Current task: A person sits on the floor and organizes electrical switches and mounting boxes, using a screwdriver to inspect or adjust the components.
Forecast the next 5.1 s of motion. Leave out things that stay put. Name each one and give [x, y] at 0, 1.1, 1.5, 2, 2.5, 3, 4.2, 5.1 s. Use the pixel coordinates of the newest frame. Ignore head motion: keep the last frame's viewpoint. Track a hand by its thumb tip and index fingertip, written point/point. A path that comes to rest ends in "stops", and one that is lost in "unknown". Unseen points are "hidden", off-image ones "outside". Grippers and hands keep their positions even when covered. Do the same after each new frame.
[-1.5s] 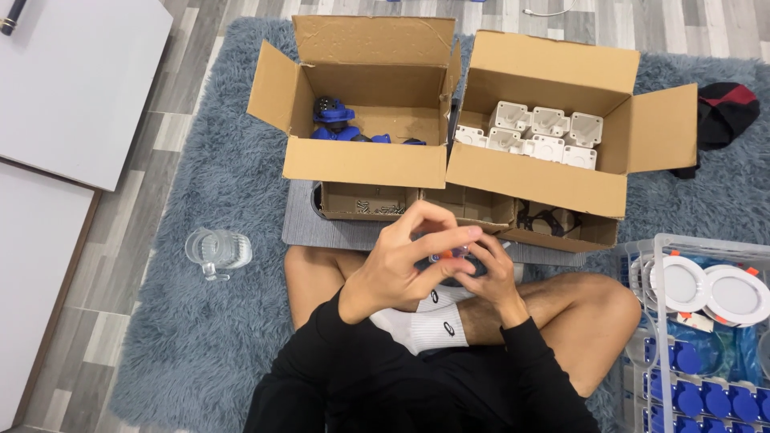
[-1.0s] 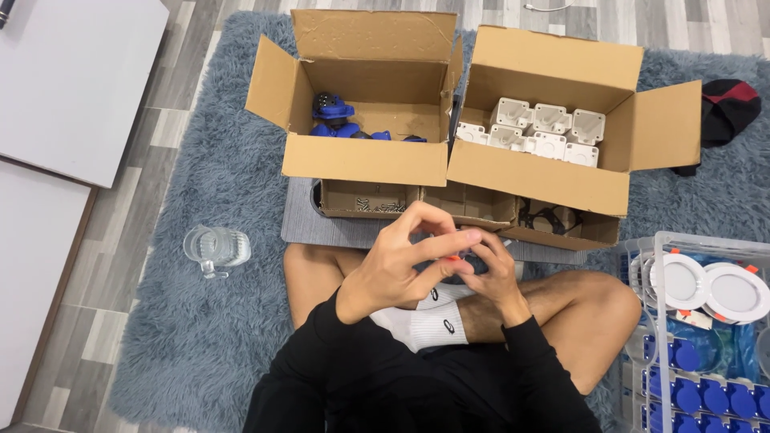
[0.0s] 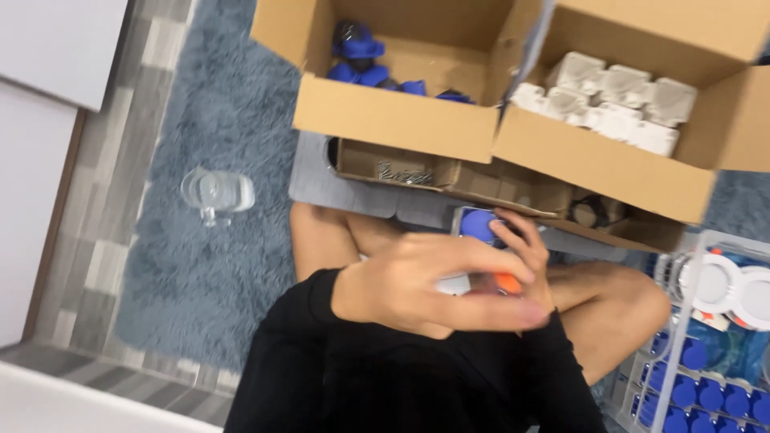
orange-handled screwdriver: [503, 283] [331, 201] [365, 270] [392, 266] [391, 265] [390, 258] [389, 188] [493, 192]
white mounting box with blue socket lid: [478, 226] [479, 219] [474, 205] [474, 205] [474, 205] [474, 205] [473, 212] [477, 217]
left hand: [501, 293]/[536, 318] [342, 211]/[253, 225] [362, 292]/[281, 278] [396, 287]/[329, 262] [395, 286]/[326, 259] [392, 272]/[323, 241] [413, 206]/[347, 149] [518, 209]/[521, 170]
right hand: [477, 262]/[491, 223] [477, 238]/[499, 220] [502, 259]/[522, 228] [491, 278]/[489, 262] [488, 278]/[490, 264] [483, 279]/[484, 270] [458, 227]/[467, 233] [458, 230]/[467, 236]

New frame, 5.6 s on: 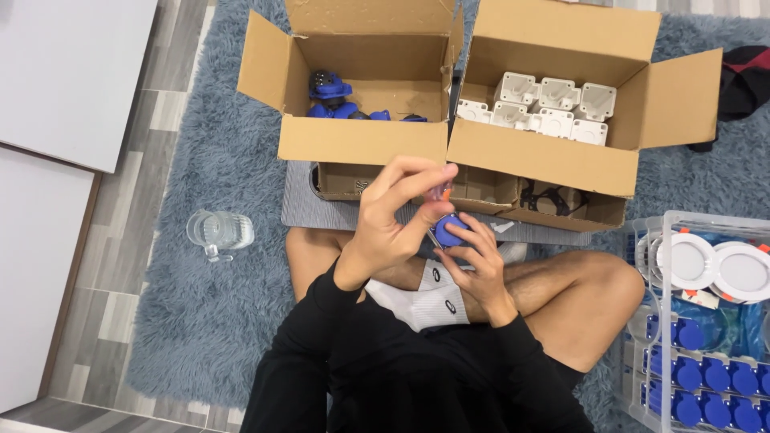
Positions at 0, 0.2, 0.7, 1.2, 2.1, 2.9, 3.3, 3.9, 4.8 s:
orange-handled screwdriver: [442, 194] [438, 198] [438, 206] [439, 204] [437, 203] [434, 212] [433, 212] [433, 202] [424, 201]
left hand: [455, 204]/[457, 168] [437, 201]/[461, 172] [435, 203]/[460, 181] [439, 200]/[464, 178] [445, 214]/[462, 177] [432, 211]/[463, 191] [430, 208]/[460, 185] [452, 221]/[453, 177] [442, 214]/[443, 174]

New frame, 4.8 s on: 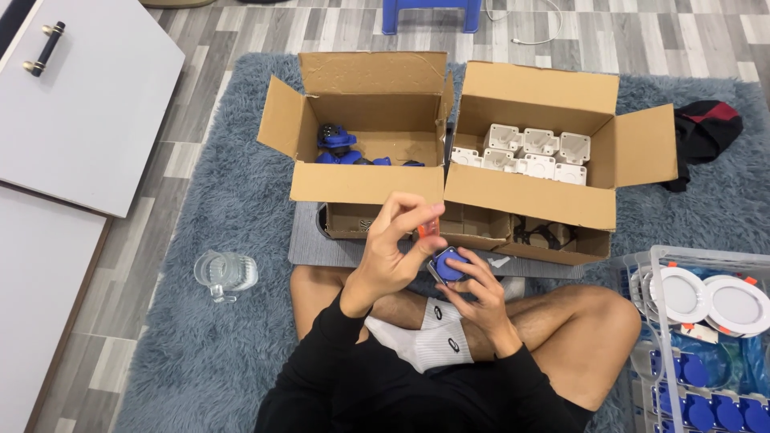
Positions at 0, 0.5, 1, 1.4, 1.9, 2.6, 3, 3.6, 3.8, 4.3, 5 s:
orange-handled screwdriver: [428, 227] [436, 228] [438, 225] [431, 228] [435, 230] [437, 227] [439, 229] [441, 231] [425, 242] [440, 360] [447, 353]
white mounting box with blue socket lid: [448, 266] [448, 266] [448, 265] [448, 265] [450, 267] [449, 262] [450, 263] [453, 265] [452, 261] [452, 263] [465, 310]
left hand: [444, 240]/[445, 204] [445, 238]/[452, 206] [443, 233]/[450, 199] [449, 242]/[447, 204] [454, 246]/[451, 206] [439, 232]/[456, 200] [447, 238]/[453, 202] [458, 246]/[452, 203] [442, 260]/[429, 221] [431, 355]/[449, 353] [442, 357]/[453, 355]
right hand: [439, 283]/[450, 286] [439, 283]/[450, 286] [439, 283]/[450, 285] [440, 283]/[450, 285] [438, 282]/[450, 284] [439, 281]/[450, 284] [441, 281]/[450, 284] [438, 280]/[450, 283] [442, 279]/[453, 282] [443, 283]/[469, 255] [463, 327]/[474, 279]

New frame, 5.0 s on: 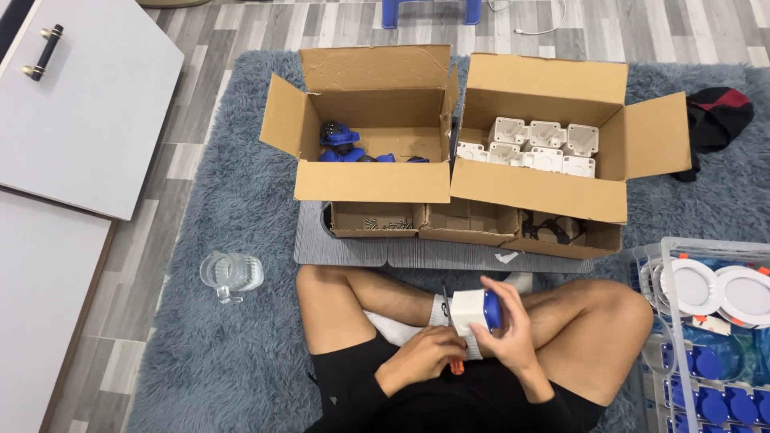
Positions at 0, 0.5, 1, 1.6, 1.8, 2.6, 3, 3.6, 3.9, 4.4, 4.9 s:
orange-handled screwdriver: [456, 355] [441, 292] stops
white mounting box with blue socket lid: [474, 312] [464, 331] [462, 325] [457, 323] [456, 324] [459, 326] [458, 328] [464, 329] [462, 326] [477, 330] [518, 334]
left hand: [451, 359]/[463, 357] [434, 317]/[454, 307] [453, 351]/[451, 304] [453, 356]/[452, 310] [452, 351]/[448, 299] [459, 354]/[456, 314] [443, 325]/[454, 305] [457, 358]/[457, 309] [450, 329]/[457, 302] [472, 355]/[475, 331] [481, 349]/[491, 318]
right hand: [472, 329]/[483, 281] [466, 355]/[468, 314] [470, 340]/[471, 307] [472, 333]/[466, 301] [462, 341]/[463, 304] [464, 339]/[463, 306] [465, 354]/[461, 329] [470, 337]/[467, 308] [468, 349]/[468, 312] [487, 335]/[479, 311] [524, 361]/[530, 337]

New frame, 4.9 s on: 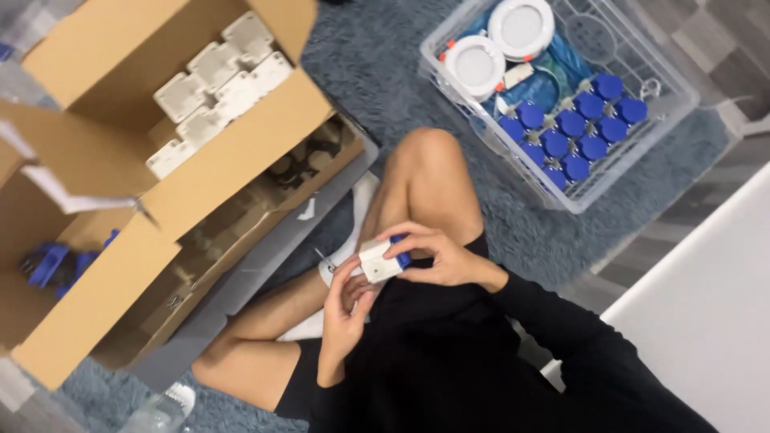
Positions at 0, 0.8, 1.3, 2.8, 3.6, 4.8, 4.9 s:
orange-handled screwdriver: [328, 262] [355, 285] [357, 280] [311, 333] stops
white mounting box with blue socket lid: [384, 259] [560, 98] [537, 89] hidden [532, 132] stops
blue socket with black back: [51, 262] [51, 262] [51, 262] hidden [109, 384] [291, 267] [292, 266]
left hand: [373, 295]/[360, 261] [379, 284]/[374, 269] [378, 287]/[373, 270] [70, 240]/[48, 243] [45, 390]/[127, 354] [304, 283]/[260, 261] [304, 282]/[260, 261]
right hand: [403, 278]/[388, 260] [549, 105]/[553, 83] [532, 95]/[542, 85] [474, 98]/[481, 75] [245, 198]/[288, 165] [214, 211]/[290, 176] [209, 213]/[285, 178]

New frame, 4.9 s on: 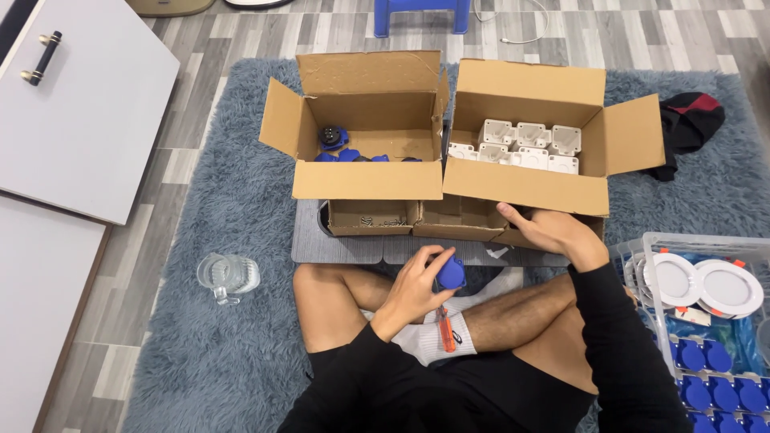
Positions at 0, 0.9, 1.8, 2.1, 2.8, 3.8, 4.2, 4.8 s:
black rubber gasket: hidden [557, 245] [514, 300] [490, 298] [458, 298] [453, 273] stops
left hand: [452, 289]/[453, 249] [451, 287]/[454, 253] [456, 290]/[457, 262] [457, 291]/[457, 261] [445, 300]/[453, 299] [441, 279]/[448, 280] stops
right hand: [495, 199]/[520, 222] [570, 260]/[571, 247] [523, 308]/[523, 298] [502, 302]/[506, 293] [473, 298]/[476, 289] [464, 280]/[463, 277] stops

